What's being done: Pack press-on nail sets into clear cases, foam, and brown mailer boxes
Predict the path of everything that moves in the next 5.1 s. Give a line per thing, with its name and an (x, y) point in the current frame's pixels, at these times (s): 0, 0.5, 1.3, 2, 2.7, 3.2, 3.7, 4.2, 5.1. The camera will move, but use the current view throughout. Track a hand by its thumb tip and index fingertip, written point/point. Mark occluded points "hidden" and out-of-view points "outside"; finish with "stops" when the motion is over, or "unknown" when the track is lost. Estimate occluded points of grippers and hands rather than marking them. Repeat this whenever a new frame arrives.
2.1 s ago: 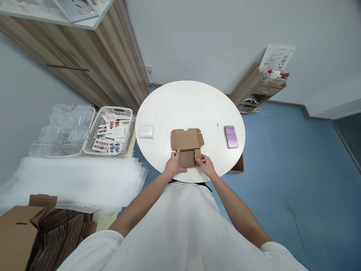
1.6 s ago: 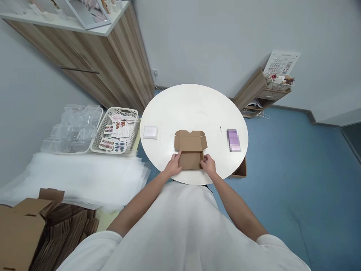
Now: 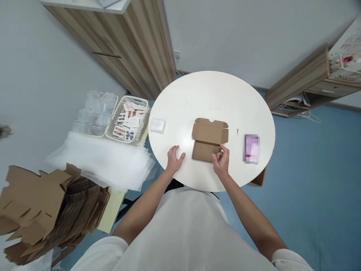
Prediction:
brown cardboard mailer box: (208, 144) (208, 143) (208, 143) (208, 143) (208, 143) (209, 143) (208, 153) (204, 154) (207, 153)
white foam-wrapped nail case: (158, 126) (158, 126) (171, 137) (210, 156) (222, 170) (222, 170) (222, 170) hidden hidden
left hand: (182, 154)/(178, 146) (151, 128)/(148, 124) (170, 142)/(168, 134) (200, 156)/(202, 147) (188, 135)/(188, 136) (186, 134)/(196, 134) (190, 145)/(195, 147) (196, 158)/(190, 151) (196, 155)/(195, 149)
right hand: (212, 155)/(218, 146) (165, 131)/(169, 127) (182, 142)/(183, 136) (214, 158)/(213, 151) (234, 138)/(227, 139) (233, 138)/(223, 134) (231, 147)/(220, 148) (219, 160)/(219, 155) (226, 155)/(222, 150)

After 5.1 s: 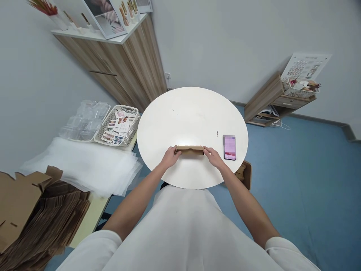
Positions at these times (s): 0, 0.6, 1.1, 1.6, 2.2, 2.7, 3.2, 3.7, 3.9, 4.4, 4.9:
brown cardboard mailer box: (190, 151) (190, 149) (190, 148) (190, 151) (189, 162) (193, 164) (190, 165) (217, 180) (233, 183) (236, 175) (236, 175)
left hand: (180, 153)/(180, 149) (178, 149)/(178, 142) (180, 149)/(179, 141) (178, 151)/(177, 145) (178, 166)/(176, 158) (179, 165)/(178, 157) (178, 154)/(179, 154) (232, 169)/(227, 166) (257, 176)/(250, 172) (249, 182)/(243, 177) (195, 164)/(193, 160)
right hand: (205, 150)/(203, 148) (203, 143)/(202, 149) (203, 144)/(201, 145) (203, 153)/(202, 147) (198, 168)/(201, 160) (199, 165)/(202, 161) (201, 162)/(201, 161) (256, 187)/(253, 183) (279, 196)/(278, 192) (269, 197)/(269, 193) (214, 168)/(212, 164)

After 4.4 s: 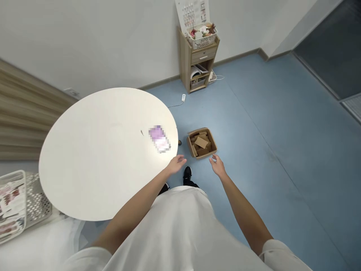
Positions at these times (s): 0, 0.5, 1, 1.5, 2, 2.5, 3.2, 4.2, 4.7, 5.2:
card of pink-brown press-on nails: hidden hidden hidden hidden hidden hidden outside (95, 187) (106, 190) (107, 187)
left hand: (186, 160)/(184, 157) (118, 188)/(122, 181) (45, 242)/(54, 231) (13, 266)/(21, 257) outside outside outside (88, 200)/(96, 194) (96, 195)/(104, 192) (99, 201)/(95, 184)
right hand: (210, 158)/(212, 153) (140, 176)/(142, 172) (64, 222)/(70, 216) (36, 233)/(41, 229) outside/(5, 229) (3, 226)/outside outside (97, 189)/(106, 183) (110, 184)/(113, 177) (110, 185)/(114, 176)

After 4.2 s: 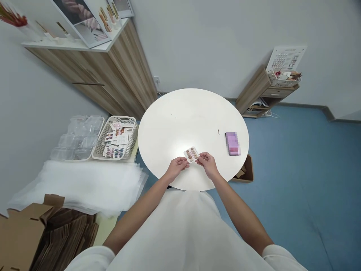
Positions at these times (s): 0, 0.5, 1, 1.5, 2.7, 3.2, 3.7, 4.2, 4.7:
card of pink-brown press-on nails: (192, 155) (194, 162) (197, 160) (187, 159) (151, 150) (149, 142) stops
left hand: (188, 161)/(187, 161) (188, 161)/(190, 162) (190, 167)/(187, 153) (182, 166)/(182, 154) (149, 157)/(146, 149) (147, 151)/(145, 143) (147, 150)/(145, 142) (141, 163)/(139, 157) (122, 186)/(122, 178)
right hand: (199, 157)/(200, 156) (203, 159)/(202, 155) (203, 160)/(203, 154) (193, 159)/(192, 153) (152, 152)/(158, 146) (148, 147)/(155, 141) (148, 146)/(155, 140) (156, 153)/(157, 149) (125, 169)/(126, 167)

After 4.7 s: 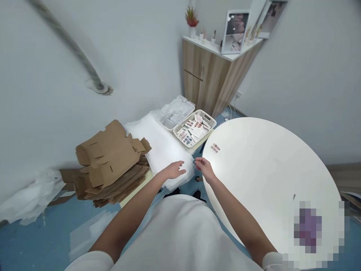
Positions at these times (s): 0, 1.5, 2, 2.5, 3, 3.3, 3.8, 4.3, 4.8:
clear hinged plastic case: hidden (158, 115) (163, 125) (187, 151) (241, 194) (264, 208) (273, 221) (274, 216) (268, 214)
left hand: (186, 172)/(185, 163) (153, 118)/(154, 116) (160, 124)/(159, 124) (182, 151)/(184, 147) (230, 191)/(232, 184) (253, 206)/(251, 197) (264, 217)/(262, 204) (259, 224)/(265, 197) (257, 222)/(262, 200)
right hand: (196, 162)/(196, 160) (160, 122)/(163, 117) (169, 133)/(172, 128) (191, 157)/(194, 152) (245, 199)/(242, 191) (271, 217)/(267, 208) (272, 231)/(280, 213) (268, 229)/(273, 216) (264, 227)/(270, 216)

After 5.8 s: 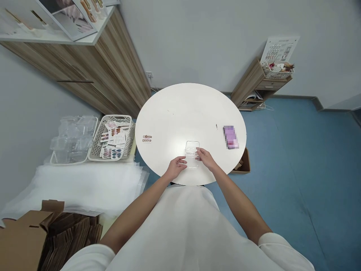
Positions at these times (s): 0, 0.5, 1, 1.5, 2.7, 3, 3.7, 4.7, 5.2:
card of pink-brown press-on nails: (147, 139) (147, 139) (147, 139) (147, 139) (147, 140) (147, 140) (164, 145) (195, 158) (194, 157)
left hand: (187, 166)/(186, 158) (188, 165)/(185, 159) (190, 164)/(188, 156) (188, 164)/(186, 156) (145, 145)/(144, 136) (145, 145)/(144, 136) (160, 151)/(160, 140) (190, 164)/(190, 153) (190, 164)/(189, 151)
right hand: (198, 151)/(195, 149) (198, 163)/(198, 157) (199, 161)/(200, 154) (201, 159)/(202, 153) (152, 144)/(154, 135) (153, 144)/(153, 136) (169, 151)/(169, 139) (198, 164)/(198, 153) (198, 163)/(198, 152)

